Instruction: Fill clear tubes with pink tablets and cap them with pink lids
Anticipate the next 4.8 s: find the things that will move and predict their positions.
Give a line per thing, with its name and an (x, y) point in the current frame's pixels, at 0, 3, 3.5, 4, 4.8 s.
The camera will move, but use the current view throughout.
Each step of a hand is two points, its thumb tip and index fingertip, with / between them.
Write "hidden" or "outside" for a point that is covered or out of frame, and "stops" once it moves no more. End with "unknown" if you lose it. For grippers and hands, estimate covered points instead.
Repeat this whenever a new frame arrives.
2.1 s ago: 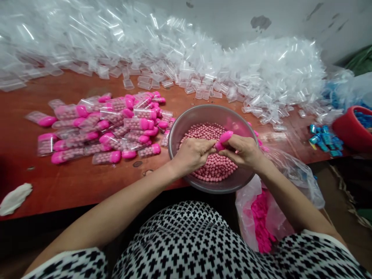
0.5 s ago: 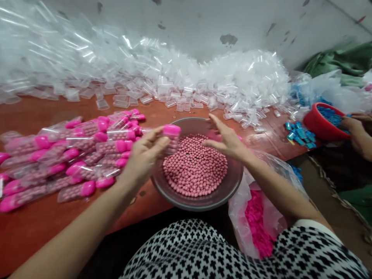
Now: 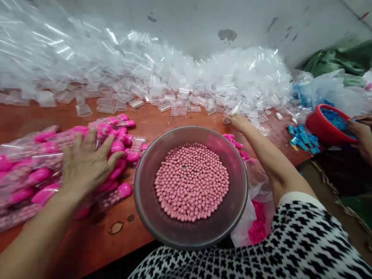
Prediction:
clear plastic tube: hidden (233, 242) (204, 194) (193, 176) (175, 189)
right hand: (231, 123)/(228, 122) (233, 221)/(219, 192) (193, 197)/(181, 181) (198, 183)/(189, 173) (178, 202)/(171, 186)

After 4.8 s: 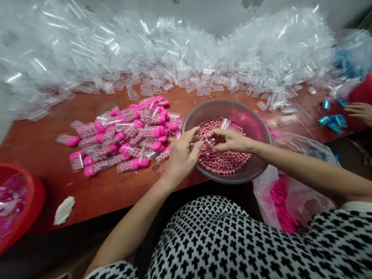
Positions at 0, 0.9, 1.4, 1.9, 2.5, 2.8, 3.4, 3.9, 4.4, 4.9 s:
clear plastic tube: (208, 144) (229, 135) (221, 132) (224, 132) (220, 127) (219, 130) (215, 140) (219, 137) (215, 135) (168, 105)
pink lid: hidden hidden hidden hidden (225, 117) (232, 113) (219, 133) (224, 131) (216, 124) (169, 91)
left hand: (203, 142)/(202, 129) (235, 140)/(228, 132) (226, 132)/(219, 128) (230, 133)/(222, 129) (227, 128)/(222, 126) (223, 134)/(222, 129) (218, 141)/(224, 140) (218, 135)/(220, 134) (212, 132)/(213, 130) (171, 103)/(168, 98)
right hand: (211, 152)/(204, 142) (231, 140)/(231, 135) (266, 115)/(261, 113) (265, 119)/(263, 117) (226, 134)/(223, 125) (233, 128)/(229, 119) (223, 143)/(220, 139) (220, 142)/(217, 119) (208, 140)/(216, 119) (225, 118)/(227, 100)

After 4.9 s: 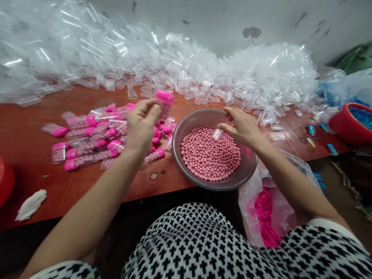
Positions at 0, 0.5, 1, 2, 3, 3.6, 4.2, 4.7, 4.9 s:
clear plastic tube: (218, 134) (215, 132) (216, 134) (220, 140) (216, 142) (218, 144) stops
pink lid: hidden hidden hidden hidden hidden (226, 131) (221, 141) (218, 133) (222, 130)
left hand: (165, 107)/(163, 103) (196, 140)/(201, 131) (190, 137)/(196, 130) (223, 146)/(219, 141) (221, 142)/(214, 140) (220, 147)/(220, 141) (215, 141)/(219, 140) (220, 147)/(221, 146) (220, 147)/(222, 148)
right hand: (216, 128)/(220, 112) (211, 134)/(222, 132) (196, 147)/(196, 149) (225, 147)/(220, 134) (243, 125)/(239, 125) (226, 145)/(221, 136) (217, 154)/(219, 155) (220, 144)/(216, 141) (219, 144)/(216, 139)

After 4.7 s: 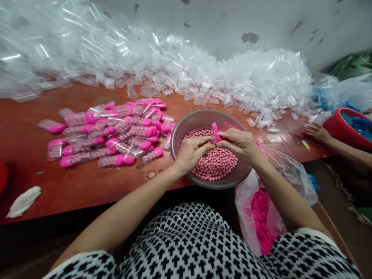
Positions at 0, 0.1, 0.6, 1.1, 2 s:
clear plastic tube: (212, 143) (214, 144) (211, 146) (199, 151) (174, 164)
pink lid: (216, 133) (220, 129) (216, 139) (203, 143) (173, 152)
left hand: (218, 146)/(219, 145) (218, 146)/(220, 147) (215, 149)/(218, 152) (225, 151)/(224, 155) (179, 162)/(173, 159)
right hand: (218, 144)/(214, 140) (217, 143)/(214, 138) (216, 151)/(214, 150) (217, 158)/(209, 135) (182, 178)/(175, 143)

